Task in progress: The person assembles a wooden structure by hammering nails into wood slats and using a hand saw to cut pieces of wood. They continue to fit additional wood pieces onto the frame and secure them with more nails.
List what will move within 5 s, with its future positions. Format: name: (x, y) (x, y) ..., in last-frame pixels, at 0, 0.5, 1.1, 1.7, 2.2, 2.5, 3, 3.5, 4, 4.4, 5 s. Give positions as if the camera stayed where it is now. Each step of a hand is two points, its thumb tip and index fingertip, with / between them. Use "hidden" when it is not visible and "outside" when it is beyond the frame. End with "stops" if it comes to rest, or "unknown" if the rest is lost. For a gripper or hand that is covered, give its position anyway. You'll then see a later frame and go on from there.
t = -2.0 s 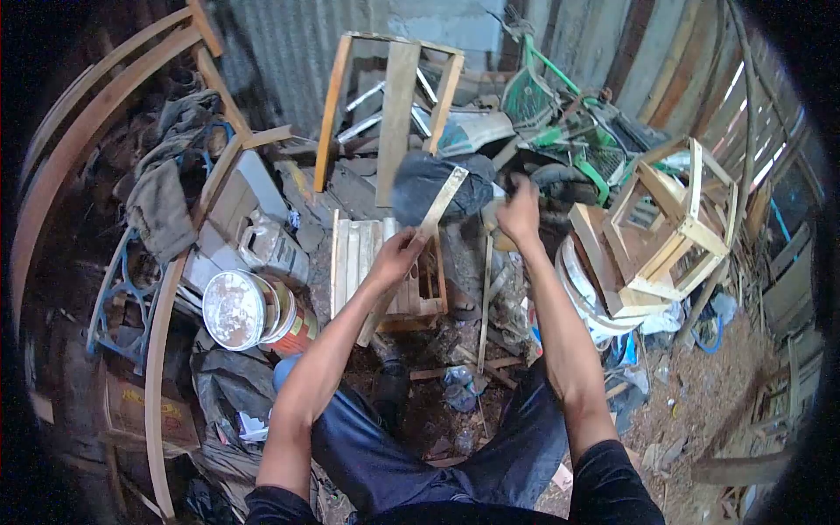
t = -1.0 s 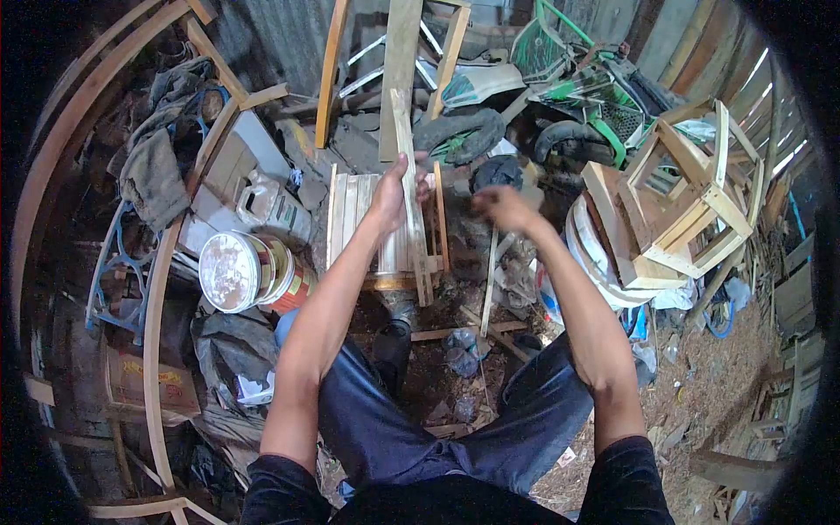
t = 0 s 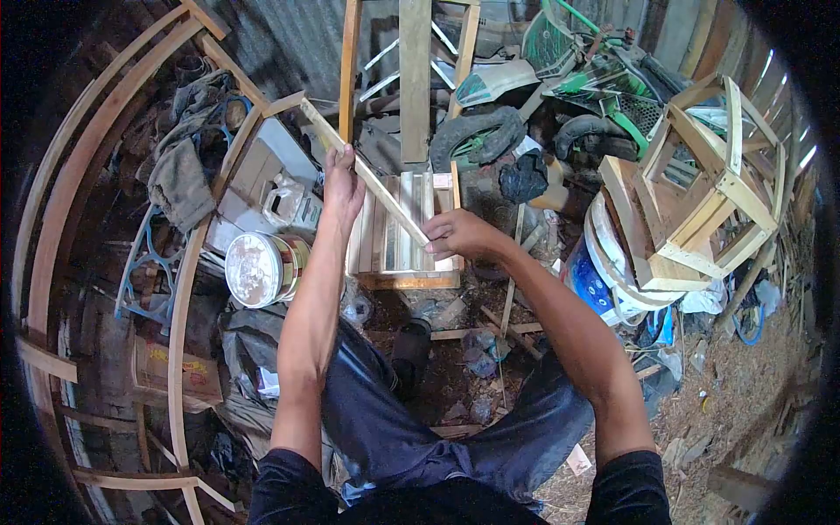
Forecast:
long pale wooden slat: (369, 177) (445, 179) (436, 190) (436, 205) (439, 219) (442, 222) (450, 210) (404, 235) (404, 238) (404, 238) (399, 232)
hand saw with wooden handle: hidden hidden hidden hidden hidden hidden hidden hidden (488, 256) (483, 264) (526, 204)
left hand: (348, 147)/(342, 141) (441, 211)/(441, 200) (444, 234)/(435, 220) (439, 237)/(436, 225) (428, 268)/(439, 237) (432, 270)/(442, 240) (468, 250)/(478, 236) (408, 256)/(433, 238) (477, 324)/(479, 303) (481, 263)/(485, 264) (432, 268)/(434, 240)
right hand: (427, 251)/(420, 236) (450, 248)/(454, 238) (438, 253)/(446, 242) (438, 255)/(443, 248) (441, 281)/(453, 272) (443, 297)/(449, 286) (497, 267)/(494, 263) (474, 250)/(475, 239) (525, 270)/(523, 267) (492, 276)/(489, 259) (526, 224)/(535, 226)

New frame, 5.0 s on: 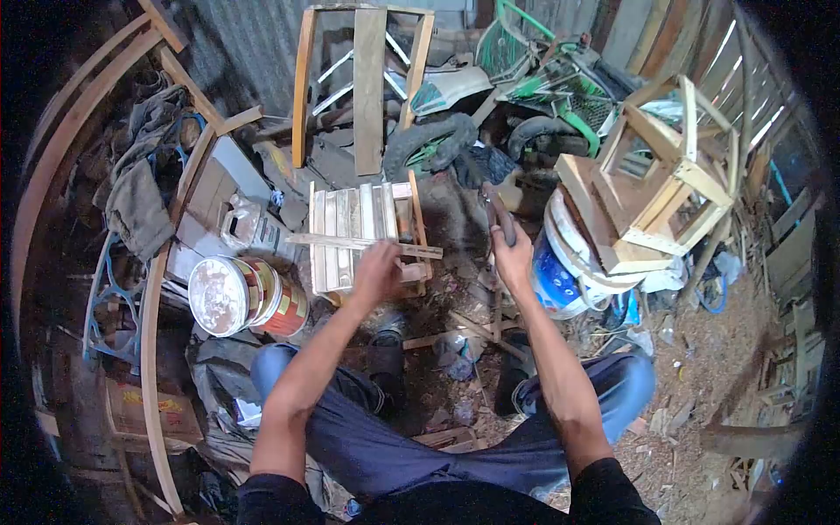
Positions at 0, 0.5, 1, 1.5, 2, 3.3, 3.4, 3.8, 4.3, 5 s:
long pale wooden slat: (364, 244) (355, 262) (352, 274) (359, 258) (362, 254) (360, 257) (360, 257) (360, 257) (360, 254) (372, 261)
hand saw with wooden handle: (493, 206) (478, 265) (431, 270) (450, 265) (460, 266) (439, 252) (441, 267) (443, 277) (441, 240) (441, 208)
left hand: (403, 277)/(402, 249) (400, 262)/(406, 246) (403, 260)/(403, 244) (417, 248)/(413, 239) (429, 241)/(414, 221) (430, 238)/(414, 223) (428, 237)/(411, 222) (429, 236)/(412, 221) (424, 216)/(398, 197) (419, 212)/(387, 200)
right hand: (494, 225)/(501, 226) (497, 302)/(500, 301) (463, 312)/(470, 323) (473, 310)/(479, 321) (468, 304)/(470, 302) (456, 282)/(458, 305) (460, 301)/(459, 326) (461, 308)/(459, 302) (451, 265)/(450, 282) (454, 241)/(456, 267)

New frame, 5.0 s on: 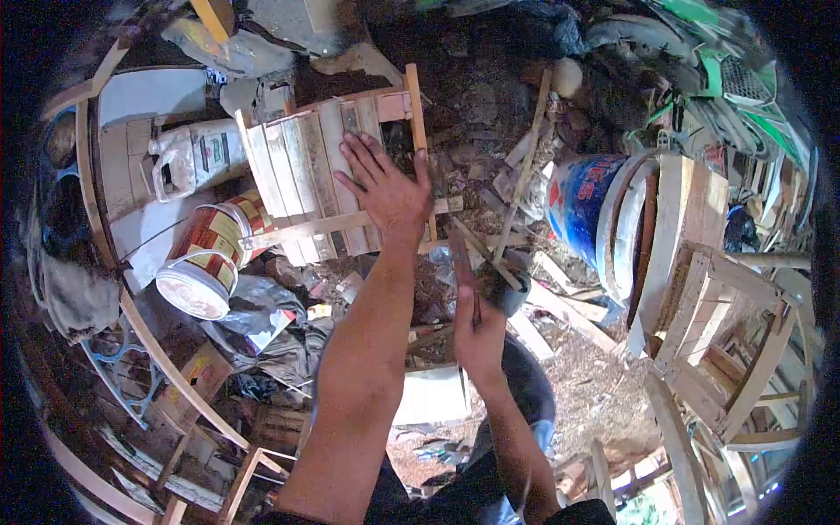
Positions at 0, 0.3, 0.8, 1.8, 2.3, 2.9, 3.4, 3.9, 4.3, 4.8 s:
hand saw with wooden handle: (454, 234) (452, 257) (479, 293) (453, 217) (466, 264) (464, 227) (456, 230) (483, 312) (479, 304) (464, 307)
right hand: (466, 289)/(462, 316) (464, 321)/(462, 338) (501, 357)/(492, 386) (460, 277)/(457, 297) (478, 320)/(472, 331) (475, 282)/(466, 306) (460, 285)/(456, 302) (497, 380)/(488, 373) (495, 369)/(488, 353) (472, 371)/(468, 381)

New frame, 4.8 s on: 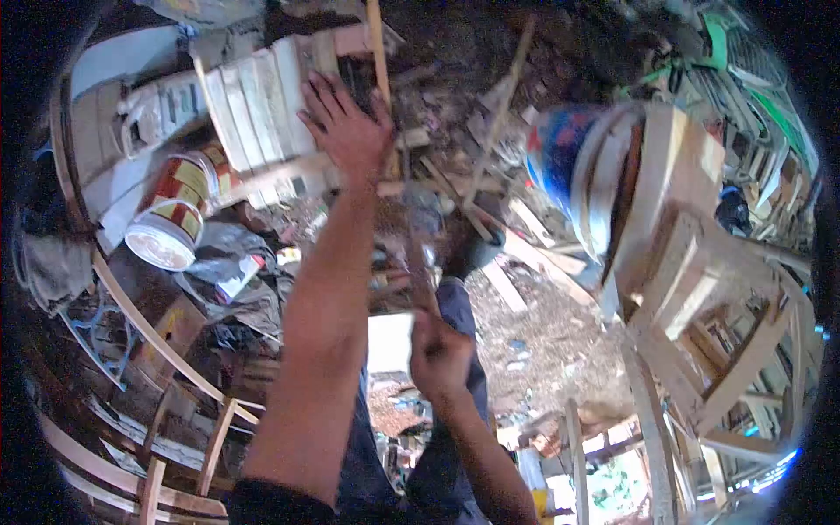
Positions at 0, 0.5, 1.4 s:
long pale wooden slat: (312, 163) (298, 134) (294, 99)
hand saw with wooden handle: (415, 247) (432, 222) (420, 143)
left hand: (371, 92)/(325, 75) (346, 69)/(315, 45) (370, 32)/(342, 17)
right hand: (421, 316)/(419, 327) (450, 291)/(447, 319) (437, 205)/(433, 249)

